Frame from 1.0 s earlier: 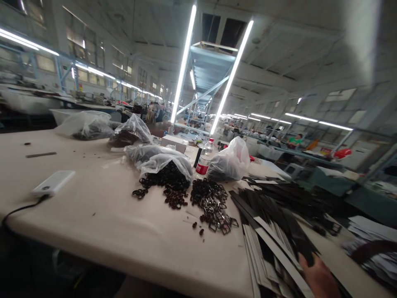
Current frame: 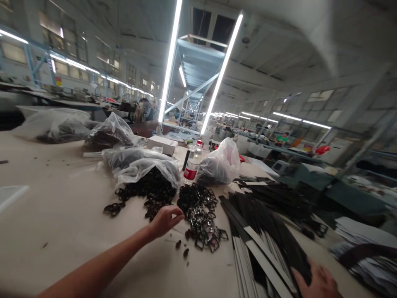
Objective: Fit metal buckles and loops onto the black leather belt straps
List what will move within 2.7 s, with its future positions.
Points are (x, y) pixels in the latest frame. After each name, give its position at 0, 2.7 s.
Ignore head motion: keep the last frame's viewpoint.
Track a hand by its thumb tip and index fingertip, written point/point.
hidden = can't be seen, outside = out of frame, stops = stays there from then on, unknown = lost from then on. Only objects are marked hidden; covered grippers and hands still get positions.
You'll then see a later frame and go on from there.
left hand: (184, 217)/(182, 221) (180, 224)/(185, 215)
right hand: (296, 263)/(307, 260) (222, 151)/(228, 147)

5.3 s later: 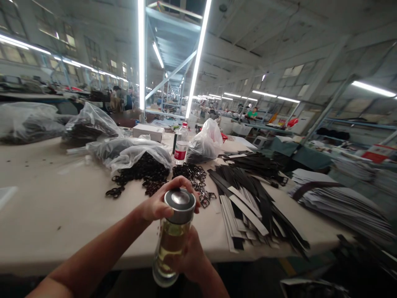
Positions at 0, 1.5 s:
glass tea tumbler: (172, 247) (183, 237)
round silver tumbler lid: (180, 203) (191, 200)
left hand: (173, 214)/(189, 194) (185, 208)/(205, 182)
right hand: (160, 262)/(166, 225) (164, 257)/(173, 215)

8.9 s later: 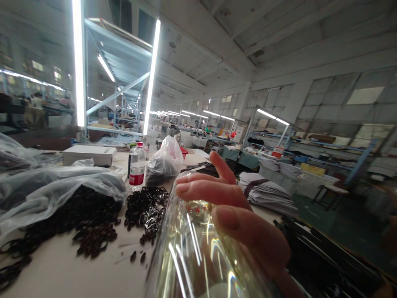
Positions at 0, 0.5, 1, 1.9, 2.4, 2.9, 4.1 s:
glass tea tumbler: hidden hidden (141, 255) (124, 249) (88, 262) (97, 243) (107, 231)
round silver tumbler lid: hidden hidden (41, 260) (113, 222) (64, 209) (74, 212) (100, 210)

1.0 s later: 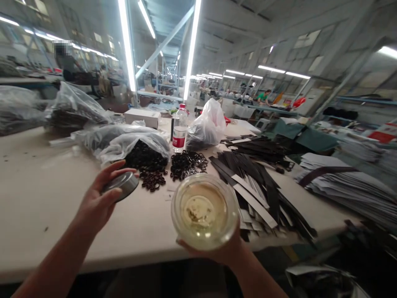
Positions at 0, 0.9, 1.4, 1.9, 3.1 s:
glass tea tumbler: (205, 212) (176, 195) (153, 200) (156, 184) (161, 177)
round silver tumbler lid: (121, 185) (171, 170) (125, 136) (137, 152) (156, 159)
left hand: (122, 184)/(122, 163) (175, 186)/(169, 159) (143, 189)/(173, 154) (162, 185)/(171, 154) (168, 198)/(174, 178)
right hand: (176, 233)/(201, 182) (161, 212)/(175, 182) (158, 229)/(157, 190) (156, 210)/(161, 181) (158, 192)/(171, 174)

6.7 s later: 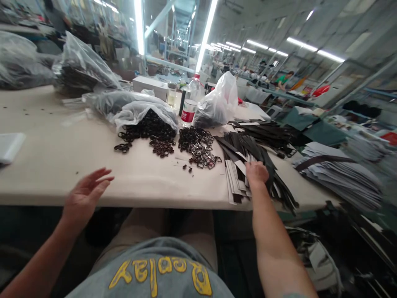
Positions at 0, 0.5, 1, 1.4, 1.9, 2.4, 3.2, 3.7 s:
black leather strap: hidden (218, 173) (175, 220) (181, 212) (178, 206) (182, 203) (215, 198) (215, 199)
left hand: (112, 182)/(107, 170) (167, 221)/(177, 195) (153, 183)/(158, 185) (161, 198)/(168, 195) (175, 202)/(178, 204) (179, 206)/(178, 193) (193, 182)/(192, 184) (191, 156)/(190, 155)
right hand: (248, 163)/(250, 166) (222, 181)/(220, 191) (213, 249)/(217, 264) (205, 225)/(204, 210) (178, 212)/(181, 201) (187, 207)/(186, 209) (218, 202)/(218, 202) (218, 203)/(218, 203)

